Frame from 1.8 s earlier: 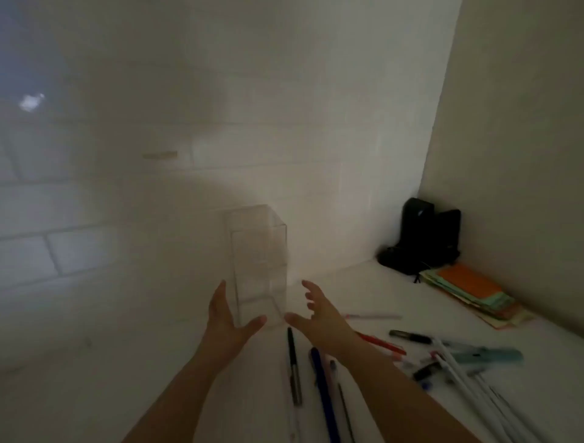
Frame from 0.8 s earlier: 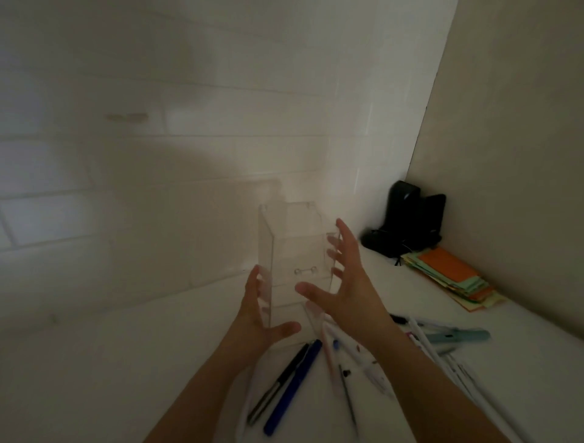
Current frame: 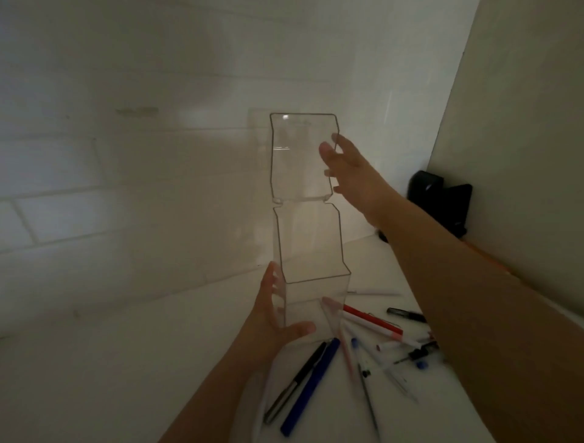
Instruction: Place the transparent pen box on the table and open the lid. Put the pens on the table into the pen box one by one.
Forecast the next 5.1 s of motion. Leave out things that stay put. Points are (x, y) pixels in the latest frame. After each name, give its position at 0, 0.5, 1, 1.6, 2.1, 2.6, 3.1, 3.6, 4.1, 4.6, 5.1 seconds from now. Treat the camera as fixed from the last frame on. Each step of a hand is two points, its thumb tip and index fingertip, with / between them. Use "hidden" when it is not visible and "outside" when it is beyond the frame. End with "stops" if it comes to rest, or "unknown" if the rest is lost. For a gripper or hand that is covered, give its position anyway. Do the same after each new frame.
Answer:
transparent pen box with hinged lid: (310, 272) (318, 284) stops
black and silver pen bunched with a white pen: (296, 381) (318, 385) (312, 372) (302, 207) (318, 263) (317, 317) stops
pair of clear pens with pink and blue ends: (356, 365) (352, 354) (378, 356) (357, 358) (405, 222) (341, 277) (324, 294) stops
thick blue pen: (310, 386) (310, 386) (310, 386) (310, 386) (310, 386) (310, 386) (386, 368) (404, 364) (320, 219) (296, 288) (296, 288)
clear gel pen with black cap: (420, 353) (420, 353) (420, 353) (420, 353) (420, 353) (420, 353) (420, 353) (447, 345) (450, 243) (348, 223) (338, 286)
left hand: (322, 329)/(274, 261) (323, 392)/(294, 355) (318, 380)/(311, 379) (316, 218)/(333, 214) (330, 253)/(336, 236) (329, 332)/(369, 336) (371, 368)/(386, 347) (403, 360)/(404, 350) (336, 219)/(361, 225) (301, 242)/(315, 225) (403, 342)/(429, 346)
right hand: (321, 142)/(330, 132) (342, 362)/(344, 346) (388, 380)/(375, 355) (369, 377)/(367, 359) (394, 215)/(381, 217) (334, 255)/(332, 239) (441, 376)/(440, 343) (463, 360)/(459, 347) (439, 237)/(422, 256) (334, 217)/(330, 210) (448, 322)/(451, 321)

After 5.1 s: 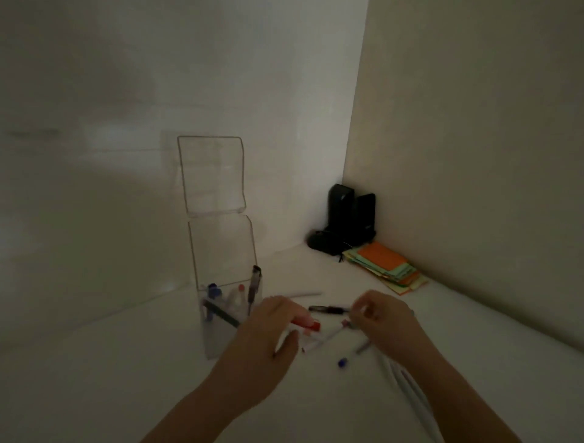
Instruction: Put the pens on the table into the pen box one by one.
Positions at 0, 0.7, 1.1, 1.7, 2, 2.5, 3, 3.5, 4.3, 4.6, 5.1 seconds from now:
white pens with pink bands: (324, 337) (320, 349) (312, 361) (229, 217) (216, 237) (232, 299) (232, 299) (232, 299) hidden hidden hidden
bunch of white pens: (411, 393) (409, 355) (389, 356) (361, 255) (259, 199) (225, 288) stops
thick red pen: (306, 323) (306, 323) (306, 323) (306, 323) (306, 323) (306, 323) (306, 323) (293, 323) (250, 212) (220, 218) (216, 243)
thick teal pen: (392, 319) (392, 319) (392, 319) (392, 319) (392, 319) (392, 319) (392, 319) (397, 322) (325, 234) (251, 198) (226, 273)
left hand: (301, 327)/(318, 325) (287, 339)/(290, 312) (300, 329)/(309, 314) (265, 232)/(267, 235) (230, 247)/(234, 246) (230, 250)/(230, 228) (364, 366)/(359, 344) (300, 321)/(313, 302) (259, 202)/(265, 192) (228, 223)/(230, 219) (221, 234)/(230, 214)
right hand: (347, 308)/(350, 306) (396, 336)/(397, 329) (379, 370)/(377, 354) (340, 244)/(331, 241) (253, 184)/(240, 204) (241, 233)/(248, 226) (392, 372)/(414, 348) (407, 323)/(390, 310) (318, 214)/(313, 233) (252, 184)/(245, 188) (244, 226)/(239, 213)

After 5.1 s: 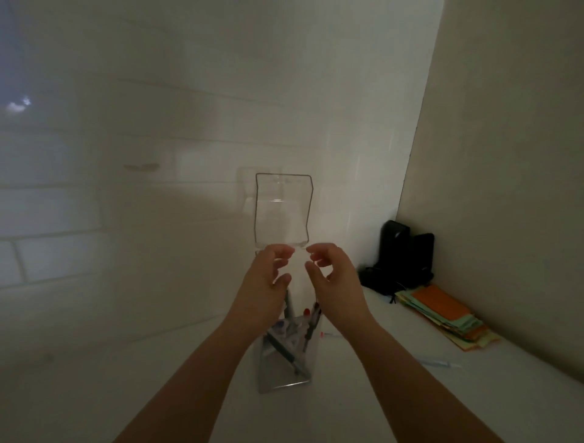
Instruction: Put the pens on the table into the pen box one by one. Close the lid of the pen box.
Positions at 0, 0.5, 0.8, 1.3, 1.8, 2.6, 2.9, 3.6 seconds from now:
thick red pen: (279, 275) (272, 296) stops
clear gel pen with black cap: (433, 363) (399, 368) (396, 377) (464, 287) (319, 261) (312, 305) (306, 310) (306, 310)
thin white pen with pink tip: (342, 335) (342, 335) (356, 335) (389, 278) (277, 261) hidden hidden hidden
left hand: (287, 267)/(297, 248) (369, 365)/(381, 347) (341, 348)/(345, 314) (385, 292)/(395, 290) (283, 264)/(282, 229) (276, 311)/(283, 294) (285, 296)/(298, 276) (248, 212)/(244, 200)
right hand: (308, 261)/(305, 247) (412, 369)/(396, 352) (406, 375)/(398, 368) (435, 271)/(429, 290) (294, 254)/(297, 267) (299, 270)/(296, 260) (297, 288)/(291, 290) (337, 195)/(313, 203)

